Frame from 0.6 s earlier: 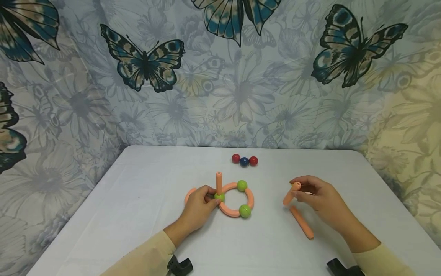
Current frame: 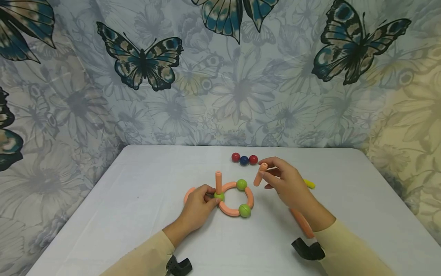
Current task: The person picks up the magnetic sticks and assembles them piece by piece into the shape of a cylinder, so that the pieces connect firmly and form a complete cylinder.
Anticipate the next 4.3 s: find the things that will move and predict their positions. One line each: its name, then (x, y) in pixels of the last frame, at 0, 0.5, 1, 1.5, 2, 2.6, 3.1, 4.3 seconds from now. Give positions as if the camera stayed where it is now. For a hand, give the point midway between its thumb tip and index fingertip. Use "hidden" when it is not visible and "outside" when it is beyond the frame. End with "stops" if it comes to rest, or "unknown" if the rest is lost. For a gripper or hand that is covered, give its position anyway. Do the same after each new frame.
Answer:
straight peach magnetic stick: (260, 174) (243, 171) stops
straight peach magnetic stick: (300, 222) (300, 222) (300, 222) (300, 222) (300, 222) (300, 222) (300, 222) (300, 213)
right hand: (266, 170) (248, 166) (247, 170) (247, 169) (259, 162) (292, 176) (302, 189) (297, 201)

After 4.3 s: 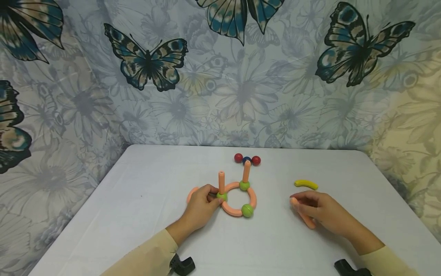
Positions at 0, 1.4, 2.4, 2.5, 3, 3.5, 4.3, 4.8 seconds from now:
straight peach magnetic stick: (303, 213) (257, 197) (249, 197) stops
right hand: (299, 202) (261, 193) (253, 199) (253, 199) (254, 199) (261, 188) (263, 159) (261, 161)

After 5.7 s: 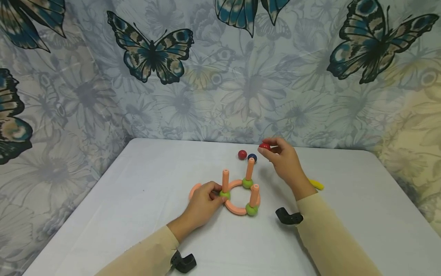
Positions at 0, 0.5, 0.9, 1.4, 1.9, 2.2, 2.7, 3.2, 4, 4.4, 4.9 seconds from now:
red magnetic ball: (265, 147) (247, 151) (231, 163) (228, 166) stops
blue magnetic ball: (252, 158) (252, 158) (252, 158) (252, 158) (252, 158) (252, 158) (252, 158) (252, 158) (253, 158) (253, 158) (258, 174)
right hand: (267, 145) (249, 150) (234, 164) (231, 166) (240, 156) (255, 144) (267, 141) (266, 152) (259, 155) (259, 156) (267, 155)

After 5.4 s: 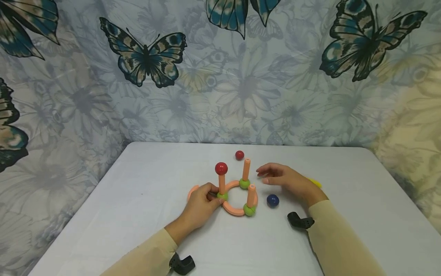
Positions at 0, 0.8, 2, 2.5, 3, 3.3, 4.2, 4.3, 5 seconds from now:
blue magnetic ball: (273, 201) (293, 209) (256, 156) (249, 155) stops
red magnetic ball: (240, 155) (240, 155) (240, 155) (240, 155) (240, 155) (240, 155) (238, 154) (239, 155) (260, 147)
right hand: (266, 177) (296, 210) (258, 157) (251, 154) (257, 146) (260, 139) (241, 153) (243, 156) (263, 146)

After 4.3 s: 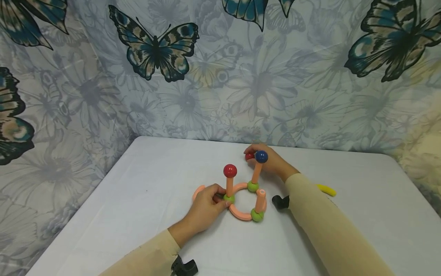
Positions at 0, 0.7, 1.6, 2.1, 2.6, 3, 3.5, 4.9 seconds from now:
red magnetic ball: (249, 156) (273, 149) (280, 174) (264, 188) stops
left hand: (235, 200) (235, 201) (235, 202) (235, 202) (235, 201) (237, 201) (227, 182) (203, 184)
right hand: (253, 158) (276, 148) (283, 176) (266, 190) (270, 190) (271, 212) (266, 218) (276, 198)

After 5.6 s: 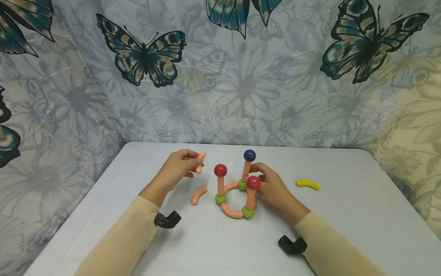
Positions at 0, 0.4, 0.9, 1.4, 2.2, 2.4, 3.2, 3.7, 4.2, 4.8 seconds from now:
curved peach magnetic stick: (200, 161) (215, 151) (227, 156) stops
curved peach magnetic stick: (198, 194) (198, 194) (198, 194) (198, 194) (198, 194) (198, 194) (195, 186) (209, 194) (225, 193) (228, 187)
left hand: (208, 158) (225, 149) (237, 153) (238, 155) (219, 161) (210, 180) (203, 188) (217, 196) (234, 195) (239, 189)
right hand: (255, 177) (249, 174) (249, 175) (248, 175) (262, 182) (261, 200) (253, 205) stops

